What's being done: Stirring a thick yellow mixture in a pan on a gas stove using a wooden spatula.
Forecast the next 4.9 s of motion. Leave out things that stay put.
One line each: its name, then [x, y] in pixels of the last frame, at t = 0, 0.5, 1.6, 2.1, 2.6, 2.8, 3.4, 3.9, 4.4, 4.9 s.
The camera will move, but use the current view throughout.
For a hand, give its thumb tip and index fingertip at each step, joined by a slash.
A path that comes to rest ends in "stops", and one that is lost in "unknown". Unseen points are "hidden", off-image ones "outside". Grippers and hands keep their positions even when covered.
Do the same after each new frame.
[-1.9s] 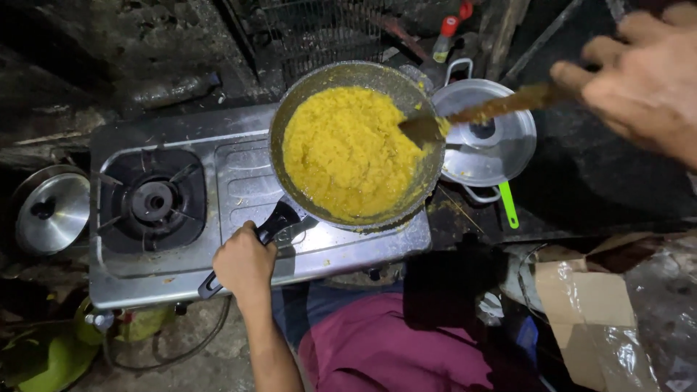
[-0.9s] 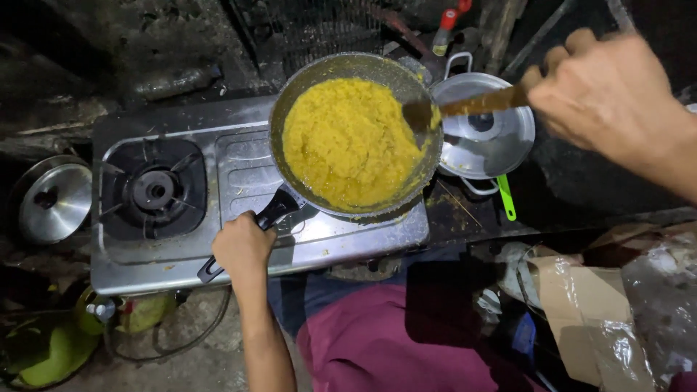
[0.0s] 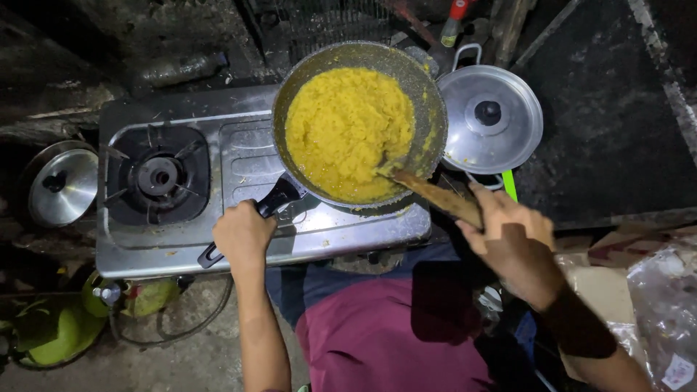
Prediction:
wooden spatula: [430, 193] [379, 168] [442, 207] [383, 157] [441, 178] [453, 203] [386, 150] [445, 175] [421, 179] [392, 154]
right hand: [461, 225]/[473, 194] [392, 197]/[398, 157] [480, 255]/[486, 199] [400, 184]/[413, 163] [488, 215]/[507, 191] [496, 240]/[512, 209] [408, 172]/[424, 149] [496, 213]/[516, 176] [460, 215]/[475, 197] [417, 185]/[429, 171]

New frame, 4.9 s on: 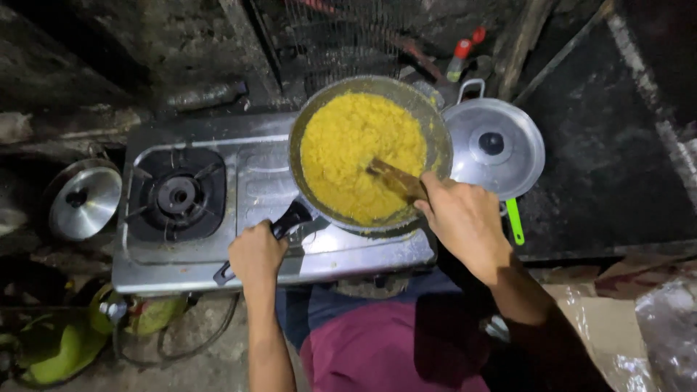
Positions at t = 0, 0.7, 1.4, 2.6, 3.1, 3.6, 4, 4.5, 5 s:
wooden spatula: [399, 180] [457, 193] [438, 170] [434, 137] [446, 156] [486, 147] [480, 117] [427, 205] [403, 202]
right hand: [422, 209]/[433, 197] [494, 221]/[517, 211] [471, 199]/[484, 194] [477, 154]/[495, 145] [502, 157]/[508, 160] [570, 123]/[593, 150] [566, 82]/[573, 93] [474, 223]/[489, 216] [443, 231]/[449, 223]

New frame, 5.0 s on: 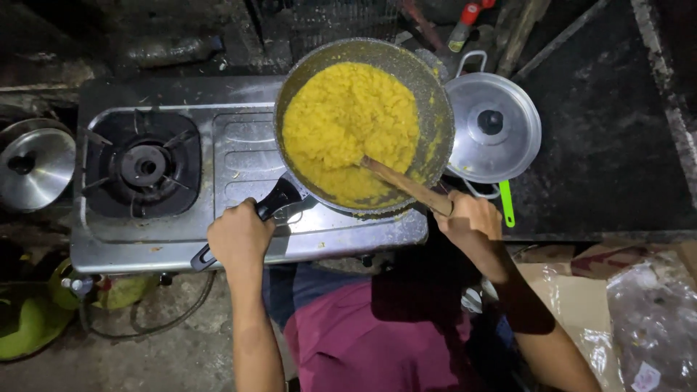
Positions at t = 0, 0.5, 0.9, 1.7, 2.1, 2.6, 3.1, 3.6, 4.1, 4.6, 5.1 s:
wooden spatula: [401, 182] [393, 170] [387, 160] [401, 150] [410, 149] [446, 167] [429, 167] [434, 169] [480, 67] [494, 135] [414, 194]
right hand: [442, 214]/[448, 205] [426, 210]/[439, 222] [424, 213]/[439, 229] [430, 220]/[437, 241] [438, 220]/[449, 238] [517, 205]/[554, 200] [490, 206]/[517, 214] [509, 197]/[536, 197] [591, 74]/[594, 75] [587, 137]/[600, 130] [451, 224]/[465, 216]

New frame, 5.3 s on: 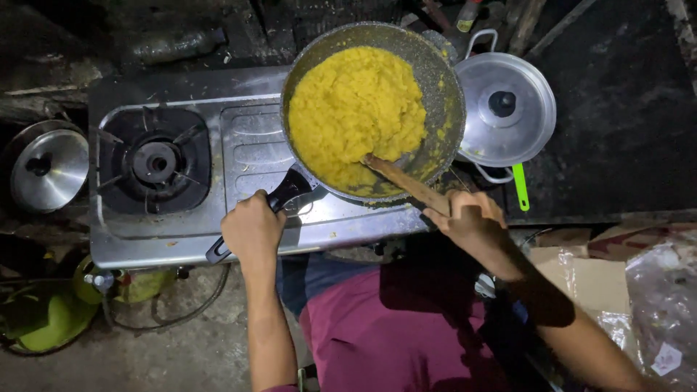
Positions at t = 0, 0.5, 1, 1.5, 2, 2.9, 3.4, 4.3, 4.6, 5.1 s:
wooden spatula: [403, 181] [388, 178] [389, 146] [401, 148] [501, 127] [395, 178] [387, 172] [392, 163] [394, 171] [427, 191]
right hand: [430, 208]/[447, 213] [401, 218]/[414, 213] [410, 210]/[406, 226] [446, 231]/[448, 235] [580, 177]/[590, 176] [424, 210]/[439, 212] [414, 214]/[424, 211] [417, 212]/[398, 224] [417, 221]/[397, 238] [488, 255]/[499, 227]

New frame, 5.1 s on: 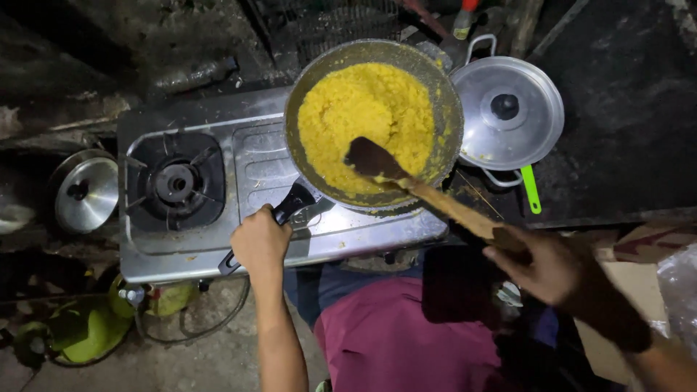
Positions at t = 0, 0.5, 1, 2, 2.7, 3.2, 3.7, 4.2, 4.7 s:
wooden spatula: [427, 195] [404, 193] [371, 187] [389, 164] [408, 203] [370, 182] [390, 171] [500, 135] [446, 185]
right hand: [491, 256]/[502, 227] [444, 233]/[449, 223] [389, 233]/[397, 222] [415, 243]/[409, 242] [453, 245]/[467, 231] [392, 236]/[397, 234] [417, 240]/[400, 246] [552, 200]/[583, 175] [487, 215]/[487, 195]

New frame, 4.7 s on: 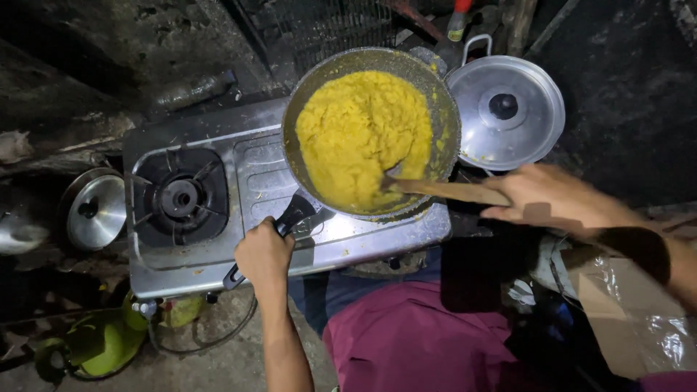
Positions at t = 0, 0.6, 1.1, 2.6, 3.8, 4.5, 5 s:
wooden spatula: [444, 191] [405, 186] [395, 159] [446, 177] [409, 159] [487, 130] [465, 183]
right hand: [487, 219]/[486, 199] [443, 222]/[443, 206] [437, 221]/[433, 226] [497, 208]/[494, 189] [448, 222]/[450, 234] [570, 164]/[561, 134] [543, 197]/[530, 189]

